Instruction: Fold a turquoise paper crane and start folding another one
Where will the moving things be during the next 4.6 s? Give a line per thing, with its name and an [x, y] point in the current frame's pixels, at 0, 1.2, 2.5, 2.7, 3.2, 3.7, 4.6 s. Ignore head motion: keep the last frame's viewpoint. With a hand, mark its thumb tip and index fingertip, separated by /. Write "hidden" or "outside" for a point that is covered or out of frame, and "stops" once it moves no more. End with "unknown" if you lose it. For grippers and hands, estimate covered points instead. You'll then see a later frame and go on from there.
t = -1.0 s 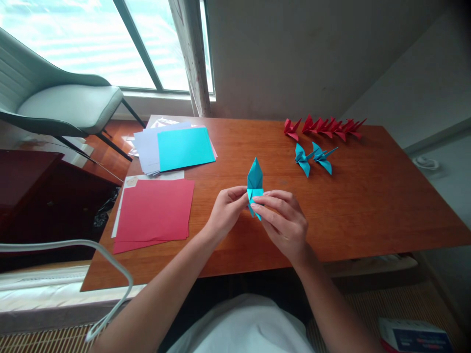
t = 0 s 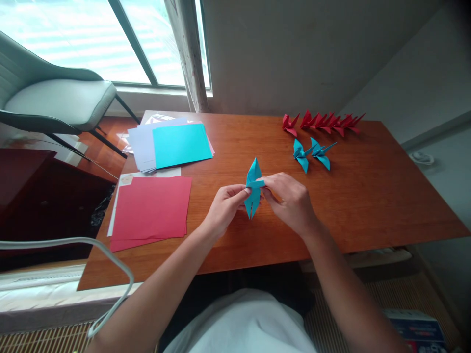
right hand: [263, 189]/[254, 185] [263, 205]/[248, 202] [262, 190]/[260, 188] [263, 190]/[261, 190] stops

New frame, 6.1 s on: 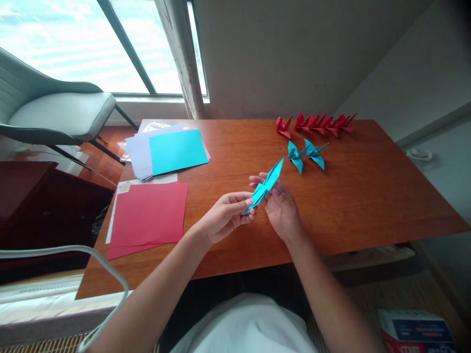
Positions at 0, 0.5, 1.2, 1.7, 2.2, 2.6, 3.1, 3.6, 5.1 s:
partly folded turquoise paper crane: [265, 186] [261, 188] [258, 193] [256, 196] [253, 205] [250, 198] [247, 200] [249, 198] [253, 208]
left hand: [257, 201]/[259, 206] [251, 190]/[257, 195] [259, 200]/[260, 204] [258, 198]/[259, 204] [256, 195]/[257, 204] [254, 194]/[256, 200] [244, 186]/[250, 196] [253, 192]/[255, 194] [255, 198]/[251, 199]
right hand: [271, 188]/[262, 181] [262, 191]/[263, 188] [257, 195]/[254, 191] [252, 197]/[241, 189] [255, 199]/[241, 194] [262, 195]/[258, 190] [261, 205]/[246, 206] [256, 193]/[252, 188] [256, 196]/[255, 205]

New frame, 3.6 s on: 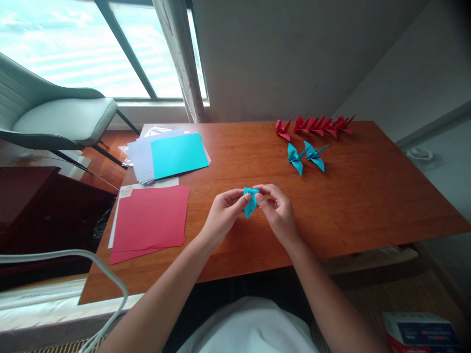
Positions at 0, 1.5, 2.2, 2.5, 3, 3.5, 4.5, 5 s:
partly folded turquoise paper crane: [250, 201] [254, 210] [257, 205] [256, 204] [256, 208] [256, 217] [252, 210] [254, 203]
left hand: [255, 195]/[256, 196] [257, 200]/[252, 201] [261, 200]/[256, 202] [258, 198]/[254, 201] [259, 198]/[254, 202] [262, 204]/[255, 212] [257, 197]/[250, 207] [258, 198]/[249, 206]
right hand: [257, 195]/[253, 190] [258, 199]/[257, 208] [261, 195]/[259, 201] [260, 195]/[257, 202] [258, 200]/[257, 208] [261, 204]/[265, 217] [258, 199]/[260, 211] [258, 197]/[258, 208]

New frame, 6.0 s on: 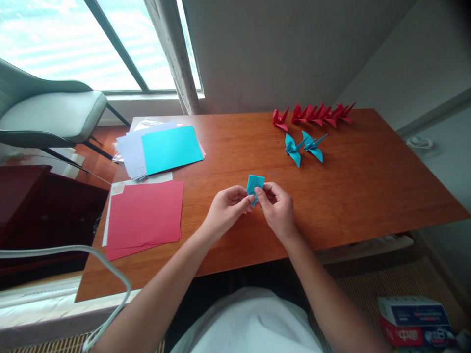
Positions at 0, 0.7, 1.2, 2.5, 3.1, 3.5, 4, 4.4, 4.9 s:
partly folded turquoise paper crane: [255, 187] [253, 186] [253, 187] [247, 188] [248, 182] [247, 181] [246, 182] [242, 183] [246, 184]
left hand: [261, 198]/[254, 202] [261, 198]/[251, 201] [259, 199]/[250, 201] [253, 195]/[248, 199] [253, 191]/[250, 195] [253, 191]/[249, 193] [256, 195]/[252, 195] [252, 189]/[251, 194] [254, 193]/[249, 200]
right hand: [255, 190]/[255, 193] [254, 192]/[254, 193] [253, 194]/[256, 196] [257, 191]/[255, 193] [264, 188]/[261, 184] [261, 190]/[258, 188] [258, 194]/[249, 189] [252, 196]/[246, 190] [253, 196]/[252, 191]

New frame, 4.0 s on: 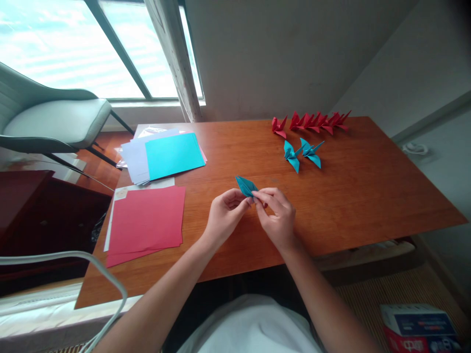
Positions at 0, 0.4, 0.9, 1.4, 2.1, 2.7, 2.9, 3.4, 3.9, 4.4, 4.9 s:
partly folded turquoise paper crane: [247, 187] [243, 189] [247, 189] [250, 191] [254, 190] [250, 192] [251, 194] [257, 192] [256, 194] [259, 199] [259, 200]
left hand: [257, 200]/[253, 200] [253, 195]/[252, 199] [254, 198]/[250, 205] [253, 199]/[251, 204] [251, 199]/[254, 197] [251, 195]/[247, 197] [253, 198]/[246, 199] [263, 205]/[256, 209] [259, 203]/[253, 205] [262, 206]/[255, 207] [262, 207]/[256, 208]
right hand: [259, 199]/[250, 195] [252, 201]/[246, 195] [254, 201]/[252, 196] [253, 198]/[253, 195] [255, 198]/[254, 193] [251, 201]/[250, 197] [250, 202]/[249, 198] [257, 201]/[258, 202] [253, 201]/[252, 198] [256, 199]/[255, 199] [264, 192]/[257, 192]

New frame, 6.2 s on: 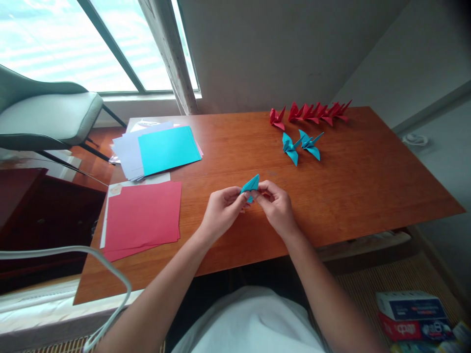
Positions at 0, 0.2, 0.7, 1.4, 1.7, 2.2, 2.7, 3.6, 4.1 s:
left hand: [254, 194]/[252, 198] [253, 195]/[248, 197] [255, 193]/[246, 198] [254, 195]/[248, 199] [245, 192]/[243, 193] [250, 196]/[256, 189] [252, 194]/[250, 191] [247, 191]/[242, 184] [251, 194]/[245, 187]

